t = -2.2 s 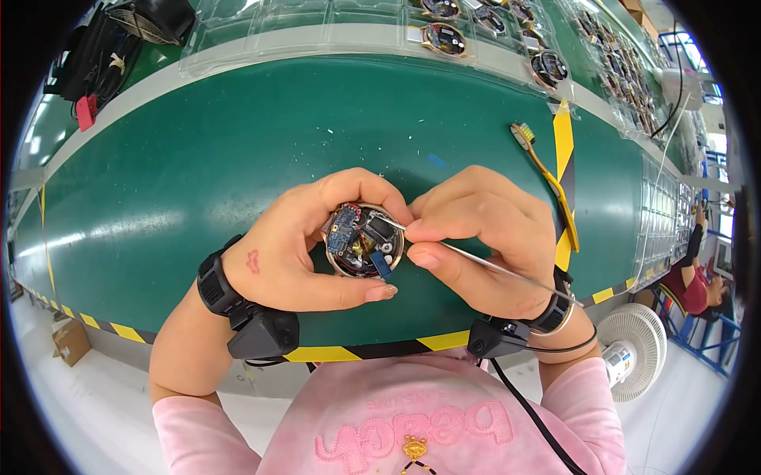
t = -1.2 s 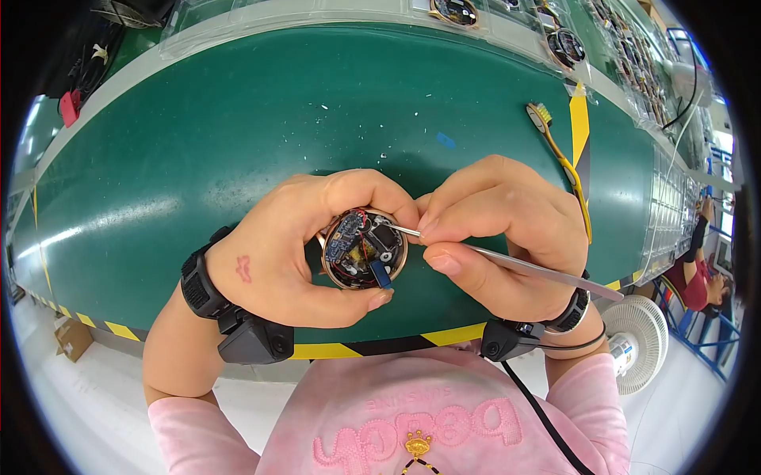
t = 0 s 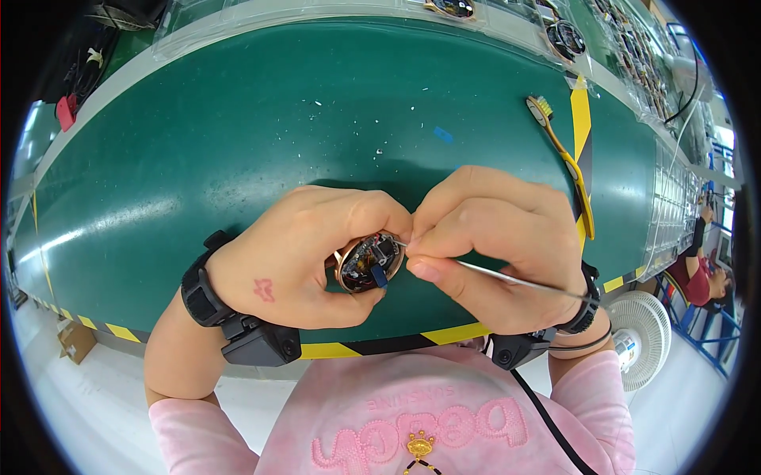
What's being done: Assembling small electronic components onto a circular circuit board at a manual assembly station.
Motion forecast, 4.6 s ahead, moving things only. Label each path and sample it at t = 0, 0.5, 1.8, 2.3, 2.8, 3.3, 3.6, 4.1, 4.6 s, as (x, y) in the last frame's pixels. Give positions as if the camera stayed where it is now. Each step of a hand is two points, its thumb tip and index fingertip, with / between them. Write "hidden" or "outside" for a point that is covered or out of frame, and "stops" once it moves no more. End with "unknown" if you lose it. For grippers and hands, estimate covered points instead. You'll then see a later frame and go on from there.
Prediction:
open rose-gold watch case with blue circuit board: (370, 260) (370, 249) (362, 244) (361, 239) (358, 242) (359, 247) stops
metal tweezers: (493, 274) (479, 287) (480, 279) (476, 289) (486, 277) (494, 269) stops
left hand: (369, 289)/(405, 242) (377, 278)/(405, 231) (375, 289)/(401, 226) stops
right hand: (423, 263)/(432, 251) (421, 249)/(430, 246) (412, 254)/(417, 240) (414, 255)/(422, 244) (428, 261)/(436, 243) (423, 259)/(431, 243) (418, 252)/(431, 242) (426, 253)/(431, 244) (418, 246)/(425, 238)

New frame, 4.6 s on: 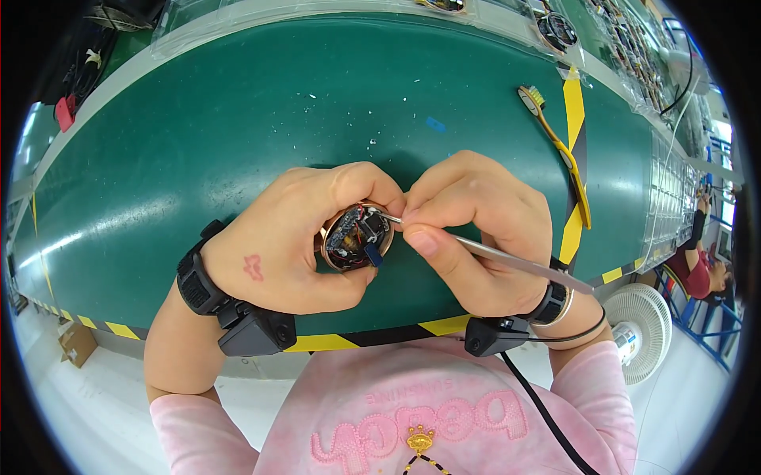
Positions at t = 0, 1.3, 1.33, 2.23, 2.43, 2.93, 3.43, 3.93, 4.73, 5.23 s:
open rose-gold watch case with blue circuit board: (357, 236) (352, 218) (353, 219) (355, 223) (355, 223) (351, 218) (346, 218) (349, 215) (366, 203) (362, 186)
metal tweezers: (490, 252) (478, 253) (479, 252) (487, 244) (490, 246) (468, 265) (482, 256) (492, 238) (490, 150) (490, 150)
yellow toothbrush: (565, 151) (565, 151) (565, 151) (565, 151) (565, 151) (565, 151) (565, 151) (565, 151) (592, 145) (464, 213)
left hand: (360, 269)/(393, 215) (375, 279)/(393, 198) (375, 278)/(393, 197) (367, 282)/(388, 206) (369, 283)/(389, 204) (372, 270)/(392, 201) (378, 287)/(387, 196) (373, 276)/(394, 189) (393, 263)/(405, 179) (385, 231)/(387, 161)
right hand: (412, 233)/(418, 224) (416, 228)/(432, 219) (414, 234)/(428, 224) (420, 225)/(427, 213) (424, 227)/(431, 214) (403, 233)/(411, 223) (407, 239)/(424, 222) (432, 217)/(443, 197) (598, 201)/(588, 193) (503, 237)/(505, 227)

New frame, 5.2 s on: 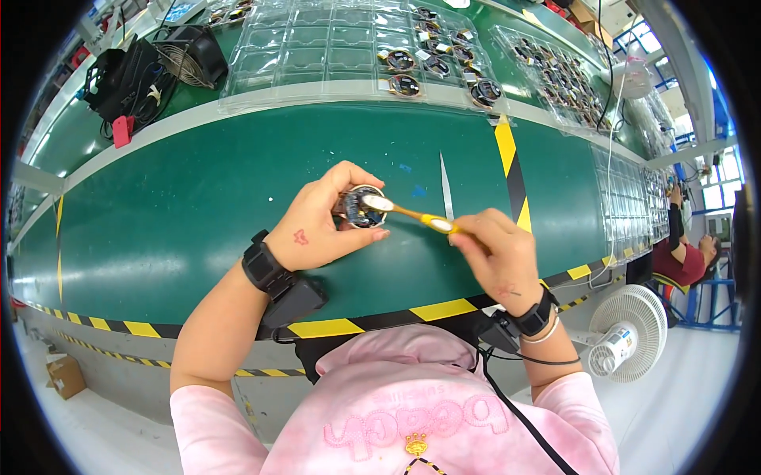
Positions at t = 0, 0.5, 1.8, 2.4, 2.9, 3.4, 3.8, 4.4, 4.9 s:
open rose-gold watch case with blue circuit board: (363, 207) (359, 201) (366, 243) (364, 209) (366, 198) (364, 196) (363, 198) (357, 194) (359, 201)
yellow toothbrush: (430, 221) (413, 224) (525, 190) stops
left hand: (379, 237)/(378, 190) (379, 217)/(360, 178) (397, 263)/(371, 203) (374, 226)/(368, 189) (364, 206)/(370, 206) (367, 203)/(371, 211) (369, 205)/(372, 210) (362, 198)/(362, 197) (368, 208)/(372, 192)
right hand: (461, 235)/(460, 226) (443, 235)/(441, 222) (416, 248)/(424, 223) (390, 213)/(390, 197) (386, 202)/(387, 187) (384, 200)/(390, 187) (384, 201)/(390, 194) (387, 197)/(389, 187) (390, 208)/(386, 194)

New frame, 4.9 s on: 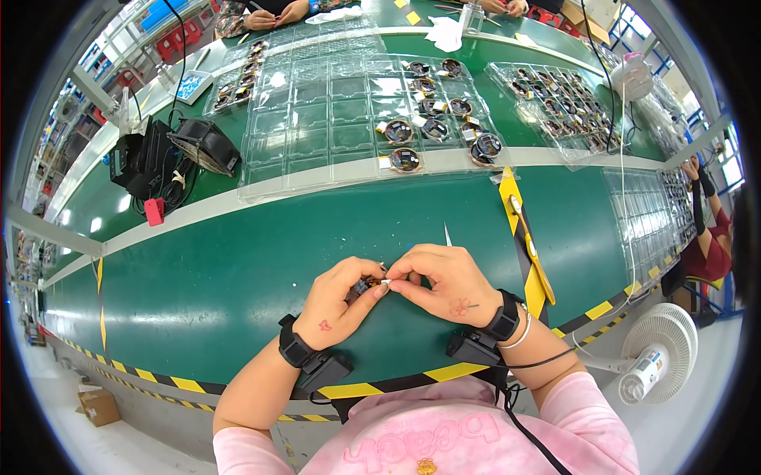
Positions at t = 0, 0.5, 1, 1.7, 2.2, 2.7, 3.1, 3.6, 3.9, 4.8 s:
left hand: (379, 287)/(380, 273) (368, 279)/(365, 259) (372, 282)/(374, 265) stops

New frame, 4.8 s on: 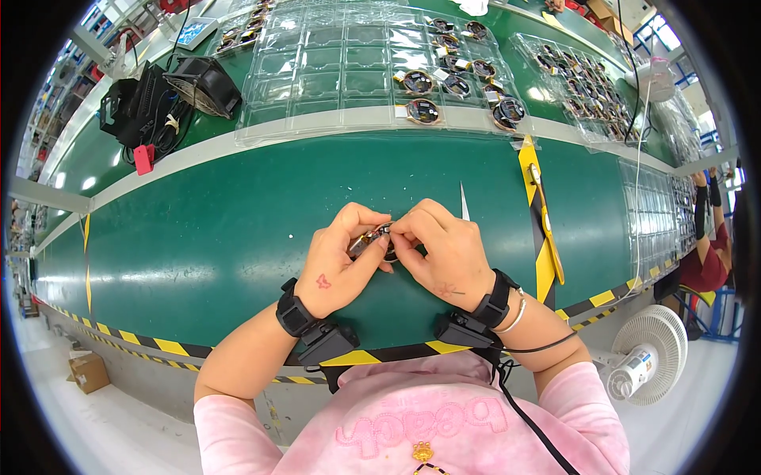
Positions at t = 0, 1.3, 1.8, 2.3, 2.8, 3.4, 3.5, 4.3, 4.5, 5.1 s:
open rose-gold watch case with blue circuit board: (373, 241) (387, 267) (381, 269) (429, 182) (468, 112) stops
open round watch case with electronics: (483, 70) (483, 70) (483, 70) (483, 70) (483, 70) (483, 70) (483, 70) (483, 70) (485, 66) (502, 81)
left hand: (386, 243)/(388, 221) (398, 291)/(395, 240) (395, 293)/(390, 241) (382, 254)/(372, 193) (377, 255)/(380, 212) (364, 266)/(378, 243) stops
right hand: (400, 236)/(402, 230) (392, 252)/(402, 250) (390, 256)/(400, 252) (441, 171)/(443, 167) (496, 85)/(500, 85) (463, 74)/(462, 67) (460, 73)/(460, 68) (488, 75)/(488, 65) (487, 71)/(489, 59) (502, 83)/(510, 94)

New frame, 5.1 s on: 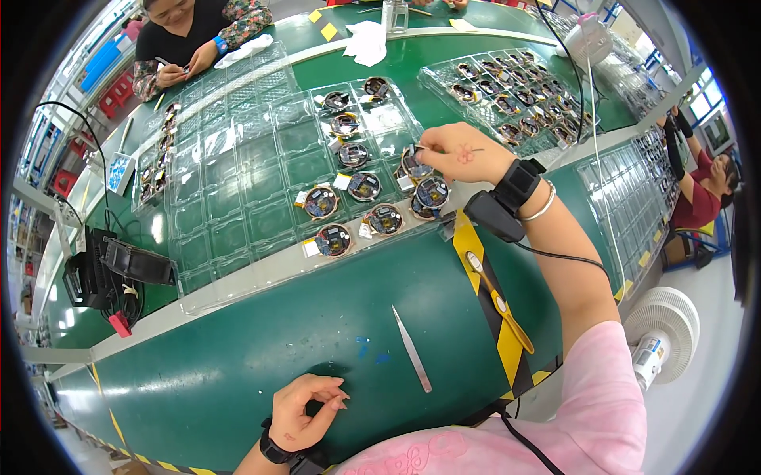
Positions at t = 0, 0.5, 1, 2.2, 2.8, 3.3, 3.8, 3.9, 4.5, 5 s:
open round watch case with electronics: (415, 159) (429, 125) (400, 82) stops
open round watch case with battery: (408, 177) (408, 177) (408, 177) (409, 167) (409, 178) (436, 170) (450, 158) stops
rose-gold round watch case: (424, 208) (424, 208) (424, 208) (424, 208) (424, 208) (424, 199) (436, 179) (430, 174) (434, 179) (431, 168)
right hand: (418, 153)/(432, 158) (433, 114)/(432, 129) (416, 71)/(409, 82) (421, 158)/(418, 150) (424, 161)/(411, 149) (444, 151)/(429, 159) (455, 142)/(448, 147) (453, 142)/(445, 148) (453, 151)/(443, 141) (453, 150)/(443, 142)

